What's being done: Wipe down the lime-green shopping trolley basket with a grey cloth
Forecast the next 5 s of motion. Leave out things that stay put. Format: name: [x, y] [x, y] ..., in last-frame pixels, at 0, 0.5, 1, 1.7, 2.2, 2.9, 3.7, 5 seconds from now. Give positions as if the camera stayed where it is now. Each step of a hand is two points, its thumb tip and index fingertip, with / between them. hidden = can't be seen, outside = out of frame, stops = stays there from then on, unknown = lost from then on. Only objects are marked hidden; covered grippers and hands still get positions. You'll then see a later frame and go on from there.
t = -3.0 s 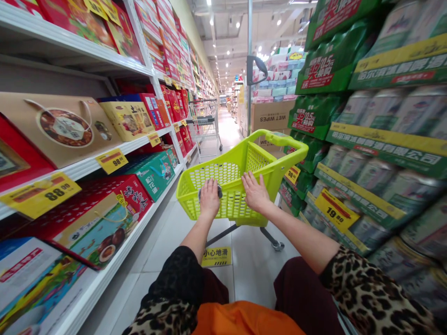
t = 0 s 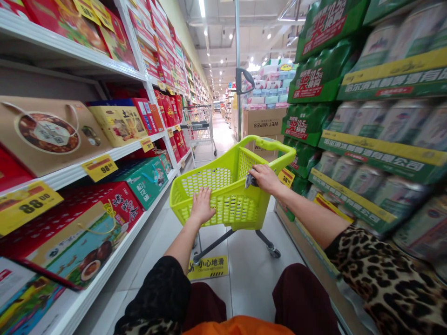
grey cloth: [251, 181] [254, 171] [253, 173] [241, 178] [224, 185] [213, 192] [194, 200] [246, 174]
left hand: [212, 209]/[211, 191] [212, 211]/[210, 192] [213, 210]/[212, 191] [210, 212]/[211, 190] [189, 222]/[188, 199] [184, 226]/[182, 202] [188, 228]/[186, 205] [216, 209]/[214, 189]
right hand: [255, 176]/[249, 171] [250, 175]/[250, 168] [253, 177]/[250, 167] [243, 183]/[240, 175] [226, 193]/[223, 183] [215, 203]/[212, 189] [199, 212]/[193, 198] [247, 188]/[245, 173]

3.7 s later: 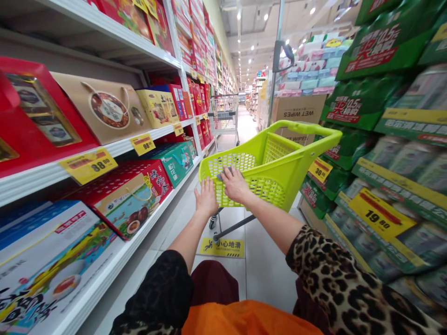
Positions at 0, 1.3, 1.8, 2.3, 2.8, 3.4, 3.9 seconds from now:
grey cloth: [221, 176] [276, 156] [301, 143] [280, 177] [273, 182] [294, 160] [283, 183]
left hand: [214, 201]/[213, 180] [241, 188]/[240, 169] [241, 189]/[246, 169] [278, 169]/[281, 166] [273, 182]/[273, 183] [266, 181]/[270, 164] [268, 203]/[271, 186]
right hand: [226, 188]/[220, 174] [276, 170]/[275, 154] [306, 150]/[299, 142] [285, 182]/[273, 170] [274, 200]/[265, 185] [299, 165]/[288, 157] [288, 190]/[278, 182]

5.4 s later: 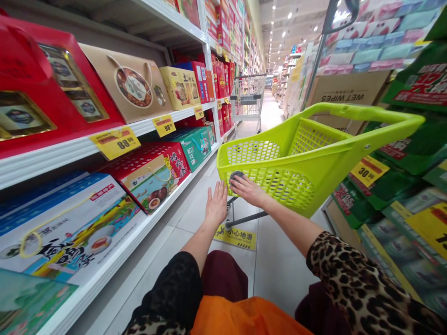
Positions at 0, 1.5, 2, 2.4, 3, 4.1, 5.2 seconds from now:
lime-green shopping trolley: [297, 166] [295, 164] [291, 162] [291, 162] [290, 160] [290, 160] [285, 164]
grey cloth: [236, 177] [256, 179] [268, 172] [267, 188] [283, 176] [308, 190] [318, 186]
left hand: [222, 204]/[227, 186] [244, 202]/[245, 181] [253, 201]/[254, 180] [254, 203]/[255, 183] [266, 201]/[268, 180] [285, 207]/[287, 186] [293, 210]/[296, 188]
right hand: [239, 191]/[230, 188] [257, 193]/[248, 185] [268, 184]/[260, 174] [267, 200]/[259, 191] [281, 189]/[273, 177] [308, 203]/[298, 192] [321, 199]/[307, 188]

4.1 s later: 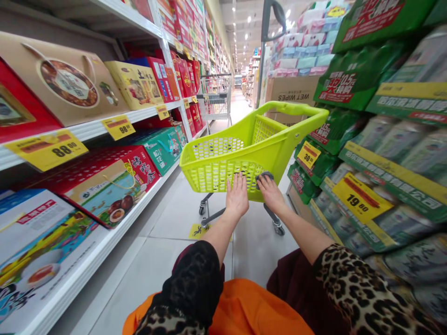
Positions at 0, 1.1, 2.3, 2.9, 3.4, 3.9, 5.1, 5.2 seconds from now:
grey cloth: [264, 178] [270, 174] [258, 163] [248, 172] [238, 163] [233, 178] [203, 176] [206, 180]
left hand: [244, 195]/[244, 176] [251, 196]/[252, 177] [237, 192]/[237, 170] [231, 190]/[231, 170] [228, 189]/[227, 170] [222, 195]/[221, 176] [195, 201]/[192, 182] [195, 201]/[191, 183]
right hand: [265, 189]/[257, 181] [273, 184]/[263, 176] [259, 175]/[250, 166] [251, 183]/[242, 176] [242, 175]/[232, 166] [234, 188]/[225, 181] [207, 186]/[198, 181] [209, 191]/[200, 186]

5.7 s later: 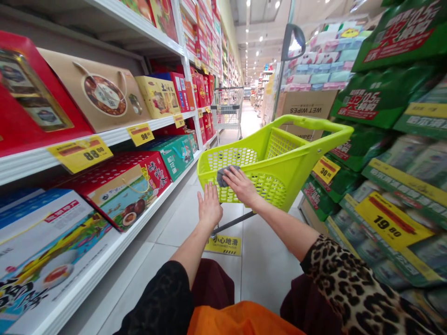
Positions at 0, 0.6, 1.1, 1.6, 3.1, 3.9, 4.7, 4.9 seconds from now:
lime-green shopping trolley: [264, 167] [262, 167] [260, 167] [258, 165] [257, 164] [251, 161] stops
grey cloth: [226, 175] [234, 166] [279, 152] [282, 150] [269, 157] [256, 163] [256, 173] [259, 173]
left hand: [216, 205]/[215, 185] [224, 190]/[222, 171] [227, 184]/[227, 166] unknown
right hand: [232, 186]/[222, 179] [239, 177]/[230, 169] [289, 161]/[279, 153] [291, 153]/[282, 147] [278, 158]/[270, 153] [261, 164]/[256, 160] [261, 172]/[254, 169] [267, 172]/[259, 168]

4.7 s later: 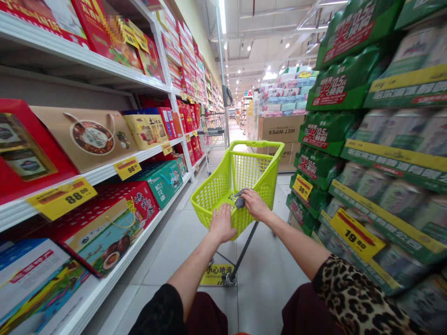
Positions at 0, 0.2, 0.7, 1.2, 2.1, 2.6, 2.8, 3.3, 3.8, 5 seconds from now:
grey cloth: [240, 201] [243, 201] [251, 212] [259, 207] [247, 205] [248, 206] [254, 207] [256, 206] [251, 206] hidden
left hand: [233, 230]/[228, 205] [224, 231]/[221, 206] [243, 229]/[238, 205] [238, 226]/[236, 204] [240, 228]/[238, 205] [232, 224]/[232, 204] [233, 225]/[231, 205] [235, 226]/[233, 205] [233, 226]/[233, 205] [229, 225]/[229, 204]
right hand: [245, 200]/[239, 197] [250, 199]/[243, 195] [256, 211]/[247, 207] [265, 210]/[258, 205] [251, 206]/[248, 201] [251, 207]/[250, 205] [254, 206]/[254, 205] [257, 205]/[256, 198] [254, 207]/[251, 202] [246, 210]/[248, 202]

